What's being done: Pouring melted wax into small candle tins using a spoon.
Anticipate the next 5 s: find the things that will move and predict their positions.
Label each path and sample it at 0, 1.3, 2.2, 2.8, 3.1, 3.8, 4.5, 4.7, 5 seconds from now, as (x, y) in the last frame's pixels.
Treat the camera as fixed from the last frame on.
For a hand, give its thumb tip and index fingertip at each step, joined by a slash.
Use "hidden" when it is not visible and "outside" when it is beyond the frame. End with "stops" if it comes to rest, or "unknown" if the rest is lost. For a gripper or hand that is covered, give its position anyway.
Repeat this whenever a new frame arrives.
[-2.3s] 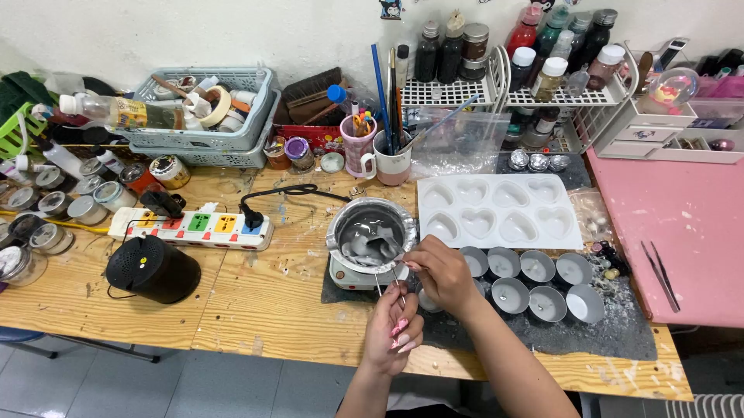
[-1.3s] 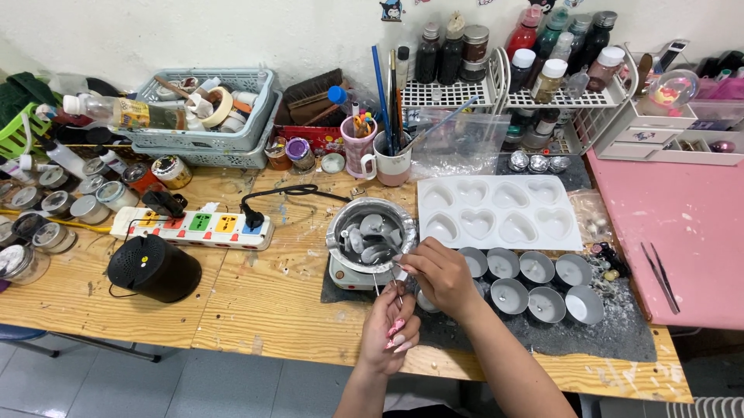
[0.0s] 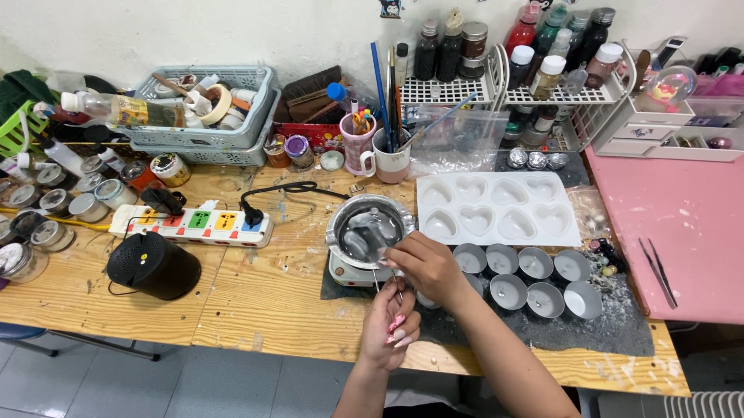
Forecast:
metal spoon: (380, 245) (384, 261) (391, 244) (386, 248) (403, 233) (392, 255) (384, 257) (397, 238) (388, 267)
left hand: (391, 281)/(403, 287) (386, 282)/(402, 290) (389, 283)/(401, 288) (387, 286)/(404, 287) (388, 289)/(400, 294) (405, 296)/(418, 301) (390, 291)/(406, 297) (391, 292)/(405, 298) (395, 293)/(416, 300)
right hand: (390, 266)/(384, 250) (393, 275)/(394, 266) (404, 258)/(404, 248) (392, 269)/(390, 255) (409, 246)/(411, 241) (401, 262)/(402, 253) (397, 269)/(397, 260) (400, 258)/(404, 249) (395, 278)/(399, 272)

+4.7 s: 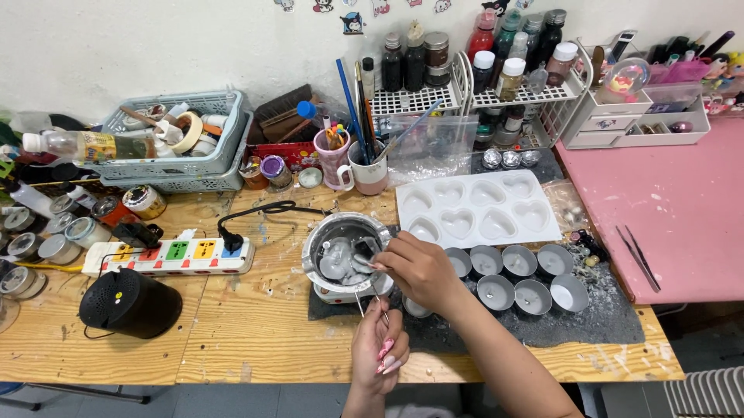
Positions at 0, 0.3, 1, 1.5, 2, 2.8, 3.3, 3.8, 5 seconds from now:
metal melting pot with wire handle: (346, 253) (351, 253) (351, 252) (353, 249) (353, 251) (354, 251) (355, 250) (354, 250) (361, 248)
metal spoon: (371, 248) (365, 278) (366, 273) (374, 264) (378, 258) (382, 253) (390, 250) (380, 258) (393, 253)
left hand: (372, 303)/(386, 307) (376, 303)/(398, 308) (376, 303)/(398, 306) (378, 302)/(389, 305) (376, 302)/(389, 307) (380, 301)/(390, 307) (381, 303)/(390, 307) (379, 302)/(392, 304) (388, 299)/(400, 309)
right hand: (376, 268)/(379, 258) (372, 288)/(375, 282) (379, 290)/(376, 282) (385, 269)/(386, 260) (382, 267)/(386, 259) (397, 244)/(395, 250) (418, 241)/(406, 242) (389, 265)/(387, 257) (412, 239)/(411, 249)

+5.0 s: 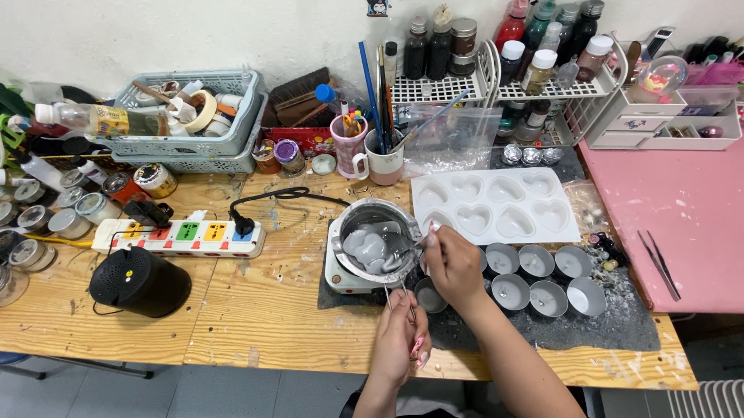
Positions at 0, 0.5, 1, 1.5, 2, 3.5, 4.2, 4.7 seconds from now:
metal tweezers: (660, 265) (660, 265) (660, 265) (660, 265) (660, 265) (540, 242) (380, 219) (377, 239)
right hand: (431, 235)/(429, 245) (459, 224)/(443, 235) (423, 249)/(416, 253) (420, 248)/(416, 249) (417, 252)/(414, 229) (568, 260)/(561, 241) (384, 219)/(382, 215) (379, 253)/(361, 241)

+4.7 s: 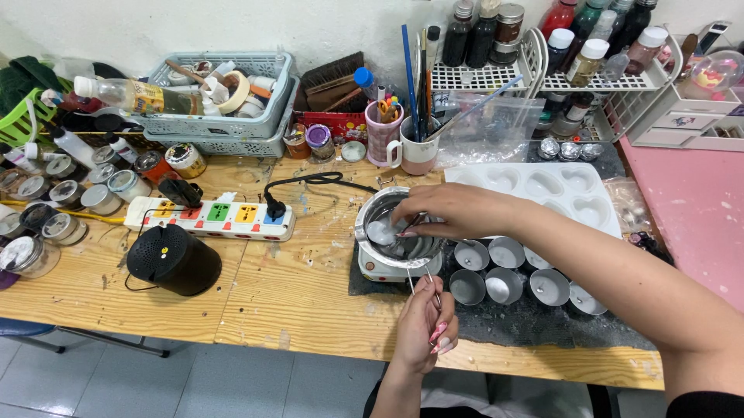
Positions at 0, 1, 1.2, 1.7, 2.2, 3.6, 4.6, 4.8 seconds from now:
metal tweezers: (413, 222) (451, 218) (485, 211) (703, 252) (715, 298) hidden (695, 271) (695, 271)
right hand: (412, 236)/(395, 223) (447, 227)/(437, 208) (472, 218)/(470, 199) (680, 241)/(701, 230) (707, 293)/(725, 290) (681, 259)/(685, 254) (463, 220)/(451, 228) (470, 216)/(453, 227)

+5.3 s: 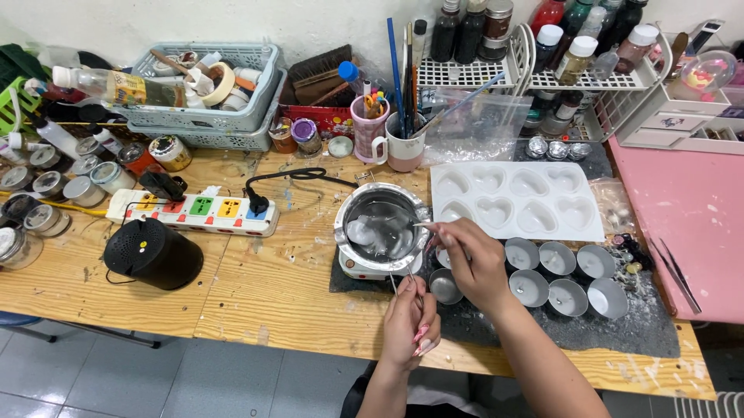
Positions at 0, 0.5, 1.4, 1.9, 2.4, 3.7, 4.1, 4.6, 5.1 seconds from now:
metal spoon: (418, 224) (413, 242) (425, 230) (419, 237) (420, 239) (414, 257) stops
left hand: (408, 281)/(421, 292) (413, 283)/(424, 293) (409, 283)/(422, 294) (410, 282)/(423, 293) (412, 284)/(425, 296) (403, 290)/(423, 277) (403, 291)/(419, 289) stops
right hand: (447, 228)/(434, 222) (426, 248)/(421, 236) (465, 225)/(448, 231) (445, 244)/(435, 234) (445, 235)/(439, 241) (430, 276)/(429, 267) (437, 268)/(437, 265) (437, 265)/(435, 262) (437, 264)/(436, 259)

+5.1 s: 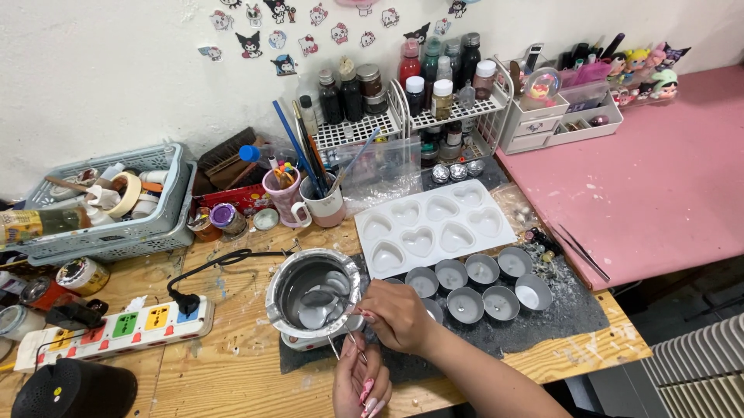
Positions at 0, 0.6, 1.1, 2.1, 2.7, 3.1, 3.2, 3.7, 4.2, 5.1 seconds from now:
metal spoon: (343, 309) (343, 308) (340, 310) (352, 279) (345, 299) (347, 295) (348, 294) (349, 297) (345, 288) (349, 280)
right hand: (360, 311)/(359, 306) (364, 306)/(359, 303) (372, 309)/(367, 308) (385, 254)/(372, 268) (379, 284)/(373, 283) (370, 281)/(369, 288) (367, 284)/(365, 289) (368, 272)/(365, 286) (379, 258)/(368, 274) (381, 286)/(373, 285)

